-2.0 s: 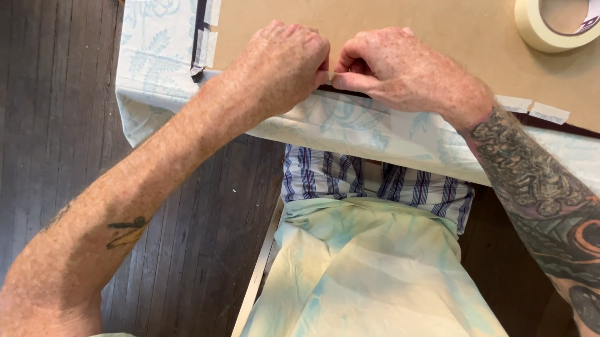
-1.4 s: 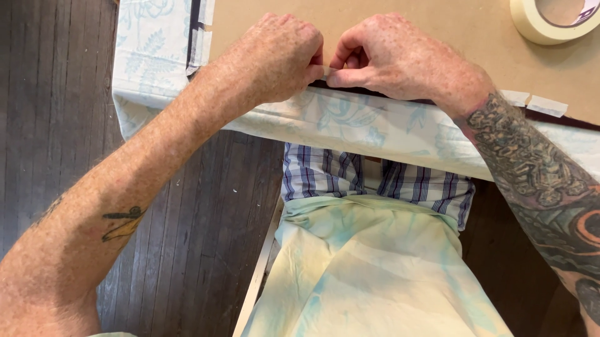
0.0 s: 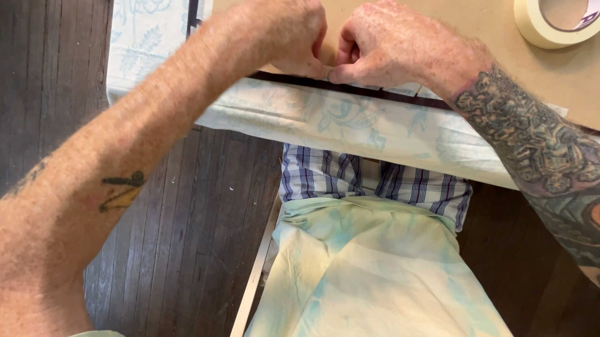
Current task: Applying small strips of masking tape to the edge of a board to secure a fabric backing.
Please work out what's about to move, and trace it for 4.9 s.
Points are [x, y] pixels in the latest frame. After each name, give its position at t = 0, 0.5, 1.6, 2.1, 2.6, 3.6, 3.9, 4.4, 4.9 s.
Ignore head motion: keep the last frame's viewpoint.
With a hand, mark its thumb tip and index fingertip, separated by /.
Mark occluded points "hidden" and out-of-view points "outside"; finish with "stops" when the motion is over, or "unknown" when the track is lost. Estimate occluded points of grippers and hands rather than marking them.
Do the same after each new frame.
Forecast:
masking tape roll: [559, 9] [559, 9] [559, 9] [559, 9] [559, 9] [559, 9] [559, 9] [569, 3] outside
dark fabric backing: [328, 85] [325, 93] [346, 94] stops
left hand: [326, 76]/[299, 68] [312, 83]/[285, 64] [348, 145]/[335, 69] [355, 139]/[343, 59] [331, 123]/[311, 51] [372, 63]/outside [522, 74]/[596, 12] [578, 54]/outside outside
right hand: [343, 78]/[358, 83] [339, 87]/[360, 67] [382, 108]/[351, 75] [379, 97]/[356, 67] [363, 98]/[351, 65] outside outside outside outside

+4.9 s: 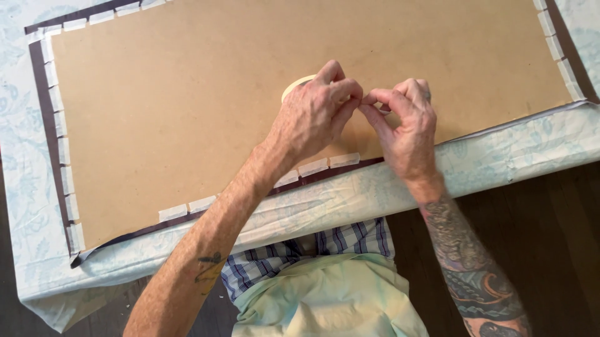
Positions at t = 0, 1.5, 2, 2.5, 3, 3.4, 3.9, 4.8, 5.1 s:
small masking tape strip: [363, 101] [93, 208] [41, 228] hidden hidden hidden [145, 223] [143, 232] [143, 231]
dark fabric backing: [174, 223] [174, 223] [124, 236] [115, 240] [108, 243] [104, 243] [157, 222] [137, 231] [135, 231]
left hand: [353, 103]/[357, 104] [77, 256]/[71, 254] [76, 268]/[54, 254] [71, 259]/[58, 262] [82, 259]/[63, 257] [77, 256]/[84, 248] [82, 249]/[95, 236] [73, 255]/[78, 240] [73, 255]/[79, 239]
right hand: [362, 104]/[366, 99] [150, 247]/[78, 192] [98, 243]/[21, 223] [97, 248]/[16, 229] [89, 251]/[10, 236] [89, 251]/[18, 219] [150, 218]/[152, 217] [137, 233]/[135, 214] [136, 232]/[135, 215]

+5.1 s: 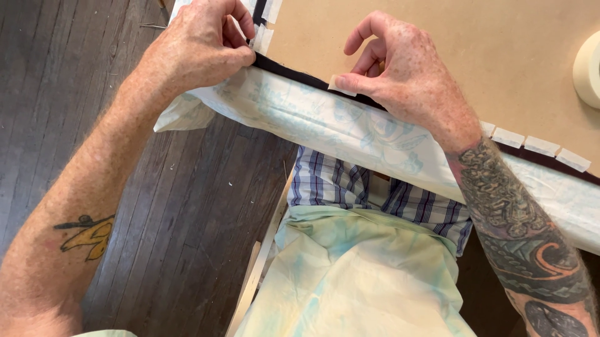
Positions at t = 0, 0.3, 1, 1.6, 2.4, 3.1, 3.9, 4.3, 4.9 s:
dark fabric backing: [302, 78] [300, 78] [298, 77] [300, 77] [301, 78] [328, 90] [335, 91] [344, 96] [336, 92]
left hand: [237, 57]/[249, 44] [236, 57]/[249, 44] [237, 57]/[248, 43] [237, 55]/[249, 42] [235, 55]/[248, 42] [296, 72]/[313, 54] [318, 81]/[328, 78] [330, 79]/[326, 82] [327, 77]/[319, 80]
right hand: [334, 81]/[351, 60] [332, 82]/[349, 61] [324, 83]/[342, 59] [334, 83]/[349, 68] [347, 90]/[361, 70] [351, 92]/[357, 85] [347, 94]/[348, 88] [357, 85]/[350, 76] [344, 93]/[355, 88]

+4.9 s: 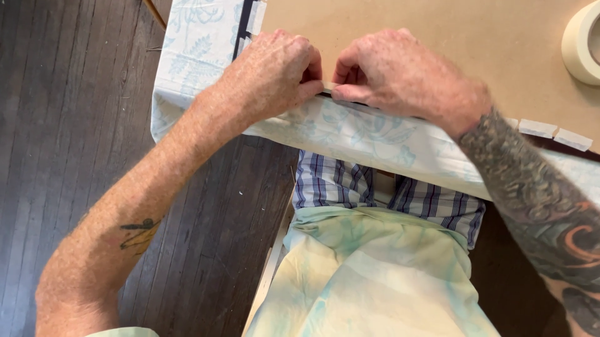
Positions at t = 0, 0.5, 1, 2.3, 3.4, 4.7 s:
left hand: [316, 82]/[308, 85] [314, 82]/[309, 87] [312, 77]/[299, 87] [321, 82]/[298, 66] [313, 88]/[289, 62] [313, 60]/[315, 52]
right hand: [333, 95]/[344, 89] [336, 89]/[346, 93] [337, 82]/[355, 89] [335, 95]/[348, 87] [341, 87]/[355, 73] [386, 63]/[387, 63]

